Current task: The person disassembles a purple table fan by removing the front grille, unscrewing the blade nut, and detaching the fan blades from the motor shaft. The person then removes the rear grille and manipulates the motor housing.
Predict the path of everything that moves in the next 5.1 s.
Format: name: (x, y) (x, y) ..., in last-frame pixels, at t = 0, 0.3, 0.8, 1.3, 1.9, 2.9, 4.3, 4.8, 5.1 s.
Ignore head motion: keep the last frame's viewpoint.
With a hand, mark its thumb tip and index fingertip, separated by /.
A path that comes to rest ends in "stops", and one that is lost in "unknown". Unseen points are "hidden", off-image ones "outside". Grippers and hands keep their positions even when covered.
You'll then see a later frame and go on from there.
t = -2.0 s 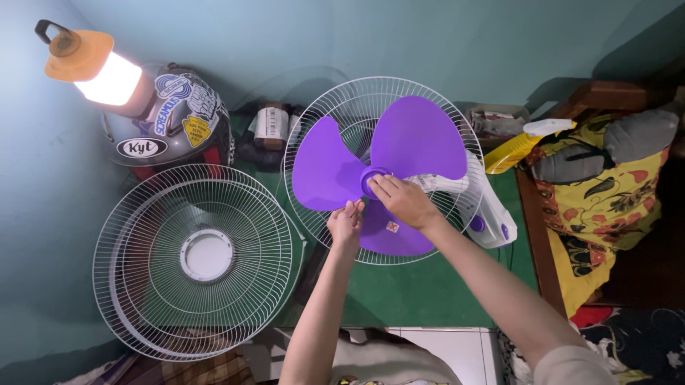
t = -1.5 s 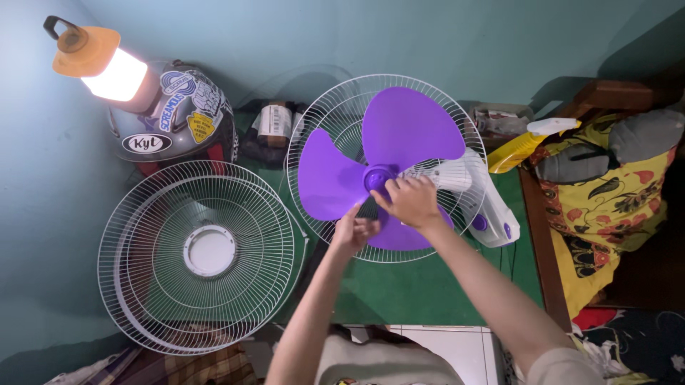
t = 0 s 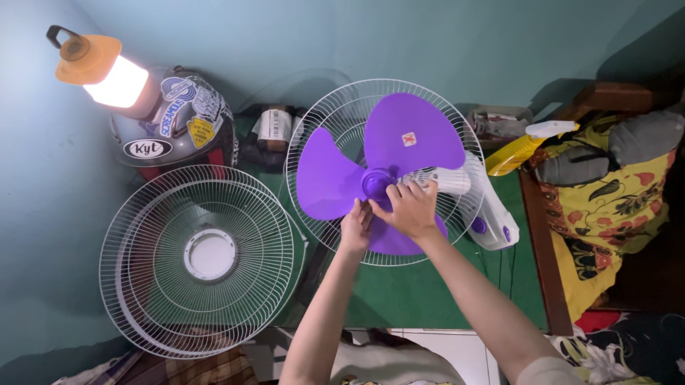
left hand: (356, 201)/(370, 200) (374, 217)/(373, 228) (344, 182)/(346, 184) (349, 199)/(352, 205) (346, 186)/(344, 190) (343, 190)/(344, 195) stops
right hand: (374, 200)/(393, 194) (380, 204)/(371, 177) (375, 200)/(379, 180) (375, 210)/(381, 201) (376, 201)/(372, 182) (370, 199)/(368, 179) (378, 212)/(391, 214) (369, 204)/(362, 183) (371, 202)/(366, 185)

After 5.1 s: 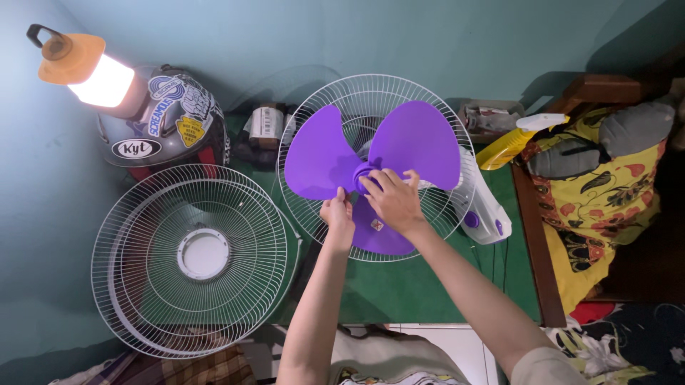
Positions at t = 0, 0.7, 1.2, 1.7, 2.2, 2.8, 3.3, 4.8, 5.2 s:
round purple blade nut: (365, 178) (393, 187) (382, 199) (366, 216) (303, 247) (223, 248) (186, 232) (186, 225) (186, 225)
left hand: (340, 188)/(340, 191) (340, 190)/(339, 193) (379, 206)/(373, 198) (363, 221)/(353, 210) (297, 250)/(292, 242) (222, 252)/(218, 249) (195, 242)/(185, 230) (318, 177)/(317, 165) (331, 176)/(340, 159)
right hand: (368, 196)/(363, 179) (405, 191)/(401, 181) (393, 203)/(385, 198) (387, 210)/(377, 209) (320, 242)/(317, 236) (238, 238)/(238, 235) (203, 225)/(201, 220) (359, 190)/(367, 178) (380, 211)/(387, 200)

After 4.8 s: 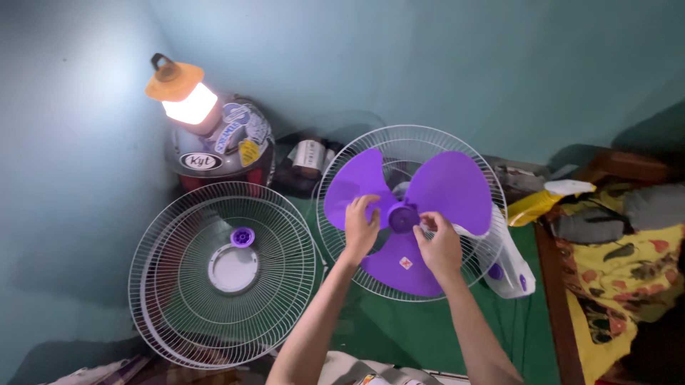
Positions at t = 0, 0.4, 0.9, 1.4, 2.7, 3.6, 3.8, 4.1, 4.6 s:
purple three-blade fan propeller: (404, 217) (403, 220) (400, 220) (397, 219) (395, 220) stops
left hand: (375, 210)/(376, 198) (385, 211)/(395, 196) (382, 238)/(380, 230) (387, 228)/(381, 228) (389, 222)/(382, 218) (363, 214)/(366, 209) (362, 214)/(365, 210) (363, 219)/(363, 216) (386, 225)/(376, 217)
right hand: (413, 227)/(421, 217) (427, 251)/(434, 242) (440, 215)/(444, 198) (405, 231)/(423, 215) (399, 231)/(424, 227) (396, 259)/(404, 252) (395, 249)/(401, 245) (402, 246)/(405, 243) (397, 234)/(406, 233)

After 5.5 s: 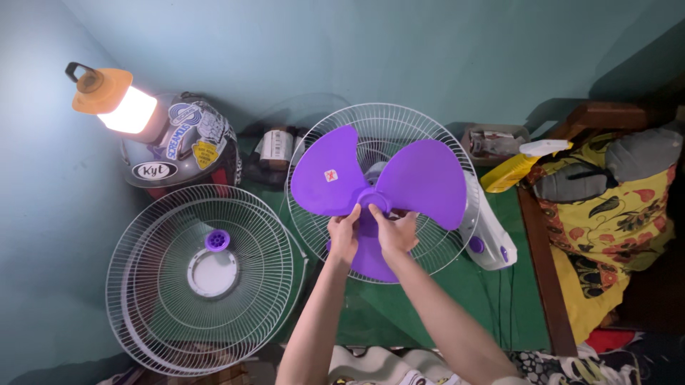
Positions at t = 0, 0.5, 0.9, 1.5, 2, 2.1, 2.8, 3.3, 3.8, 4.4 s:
purple three-blade fan propeller: (372, 203) (372, 203) (374, 206) (366, 207) (333, 208) (327, 210) (195, 305) (160, 324) (147, 324) (159, 325)
left hand: (358, 205)/(353, 201) (358, 206)/(352, 204) (357, 208)/(350, 208) (347, 212)/(340, 211) (296, 225)/(287, 225) (266, 243)/(258, 236) outside/(142, 384) outside outside outside
right hand: (370, 205)/(402, 202) (384, 205)/(394, 204) (381, 210)/(393, 206) (385, 213)/(390, 209) (380, 194)/(374, 200) (370, 190)/(365, 196) (221, 256)/(221, 255) (203, 286)/(193, 280) (184, 279)/(172, 282) (197, 279)/(188, 272)

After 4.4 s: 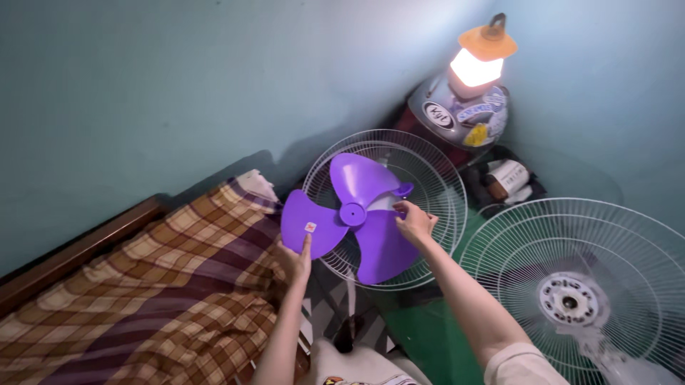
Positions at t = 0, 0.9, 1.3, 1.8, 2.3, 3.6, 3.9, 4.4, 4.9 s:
purple three-blade fan propeller: (352, 214) (384, 223) stops
white fan body with rear wire grille: (586, 337) (586, 337) (586, 337) (613, 376) (619, 376) outside outside outside outside
white grille locking nut: (569, 303) (569, 303) (569, 303) (569, 303) (569, 303) (579, 350) stops
left hand: (310, 234)/(285, 237) (508, 246)/(493, 219) (534, 256)/(527, 223) (516, 255)/(516, 225) (500, 272)/(498, 242) (528, 255)/(533, 254) (528, 255)/(534, 255) (528, 255)/(534, 256) (541, 232)/(543, 247)
right hand: (396, 218)/(395, 208) (595, 319)/(608, 311) outside outside outside (574, 351)/(608, 350) (575, 353)/(615, 353) (575, 356)/(612, 354) (571, 365)/(631, 364)

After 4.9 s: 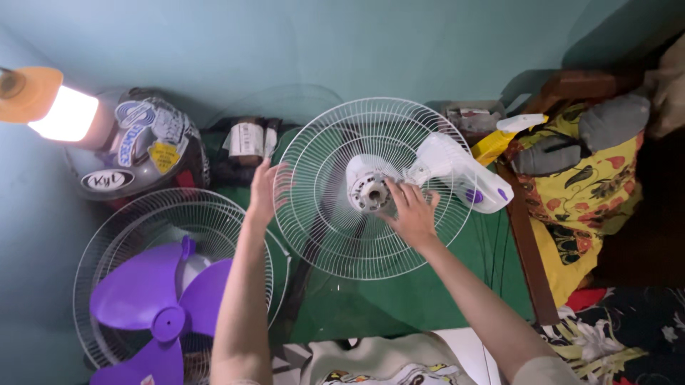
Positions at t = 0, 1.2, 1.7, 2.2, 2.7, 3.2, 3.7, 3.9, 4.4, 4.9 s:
left hand: (271, 162)/(289, 164) (350, 187)/(374, 165) (354, 180)/(373, 160) (303, 95)/(301, 81) (303, 169)/(303, 159) (294, 194)/(296, 187) stops
right hand: (377, 215)/(389, 179) (375, 209)/(389, 177) (371, 209)/(385, 177) (377, 213)/(397, 182) (375, 207)/(395, 186) (365, 200)/(387, 179) stops

